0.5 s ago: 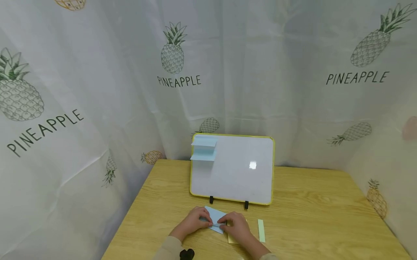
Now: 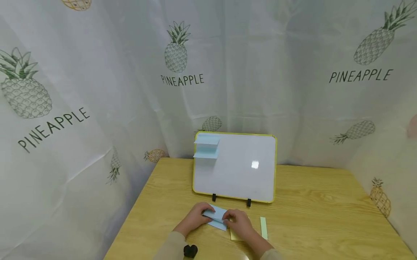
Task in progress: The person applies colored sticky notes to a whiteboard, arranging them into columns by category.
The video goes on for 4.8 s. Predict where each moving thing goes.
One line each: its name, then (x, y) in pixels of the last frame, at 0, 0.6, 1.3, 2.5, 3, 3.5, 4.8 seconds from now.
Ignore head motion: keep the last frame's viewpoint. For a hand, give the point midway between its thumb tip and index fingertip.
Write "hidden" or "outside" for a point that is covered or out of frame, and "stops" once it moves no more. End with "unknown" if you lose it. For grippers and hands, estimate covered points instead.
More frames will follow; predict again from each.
blue sticky note: (216, 214) (216, 207) (216, 204) (216, 199) (218, 197) (219, 194) (214, 181)
left hand: (215, 219) (208, 217) (211, 220) (212, 220) (212, 220) (212, 219) (202, 179)
right hand: (224, 224) (225, 216) (223, 206) (223, 198) (225, 194) (227, 191) (228, 183)

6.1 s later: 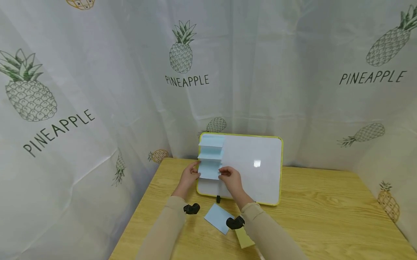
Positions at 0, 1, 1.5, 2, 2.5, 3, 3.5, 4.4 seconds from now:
left hand: (201, 169) (201, 168) (206, 168) (210, 170) (216, 170) (221, 170) (222, 170) (233, 196)
right hand: (220, 175) (220, 175) (224, 182) (233, 195) (241, 208) (248, 216) (250, 219) (250, 228)

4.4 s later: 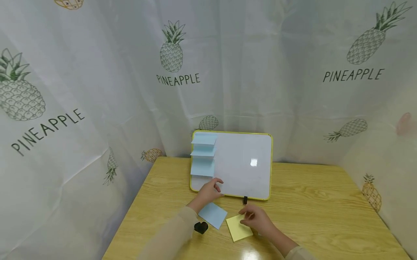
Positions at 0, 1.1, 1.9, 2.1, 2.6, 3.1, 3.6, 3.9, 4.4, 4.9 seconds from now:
yellow sticky note: hidden (237, 227) (238, 224) (238, 223) (236, 220) (236, 216) (238, 213) (238, 211) (238, 207) (239, 205)
left hand: (225, 192) (234, 229) (234, 227) stops
right hand: (241, 223) (240, 238) (240, 228) (241, 227) (241, 222) (239, 218) (238, 213) (238, 211) (240, 206) (242, 203)

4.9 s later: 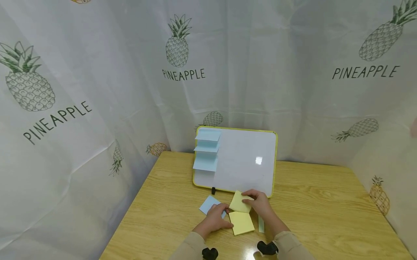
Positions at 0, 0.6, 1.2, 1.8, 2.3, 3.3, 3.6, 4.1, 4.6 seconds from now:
yellow sticky note: (240, 202) (242, 199) (244, 196) (243, 189) (240, 173) (239, 151) (236, 147) (233, 142) (232, 141)
left hand: (234, 221) (235, 222) (235, 223) (235, 198) (236, 172) (230, 145) (227, 136) stops
right hand: (244, 200) (246, 198) (249, 195) (248, 188) (249, 178) (248, 150) (245, 145) (241, 140) (240, 140)

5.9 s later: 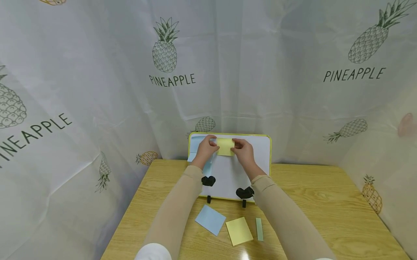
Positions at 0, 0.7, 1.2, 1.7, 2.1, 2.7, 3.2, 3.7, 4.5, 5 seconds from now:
left hand: (219, 143) (219, 142) (220, 143) (220, 142) (222, 142) (227, 144) (231, 146) (234, 147) (238, 148) (243, 160)
right hand: (233, 145) (233, 145) (233, 145) (234, 146) (235, 149) (243, 160) (249, 174) (253, 186) (259, 200) (259, 206)

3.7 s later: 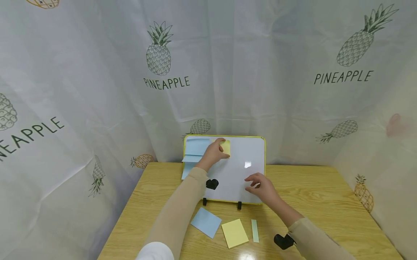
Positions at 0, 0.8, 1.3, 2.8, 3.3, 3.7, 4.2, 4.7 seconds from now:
left hand: (229, 149) (233, 149) (237, 161) (230, 235) (230, 239) (231, 238) stops
right hand: (247, 188) (253, 201) (253, 207) (240, 246) (239, 246) (239, 244) (239, 237) (238, 232)

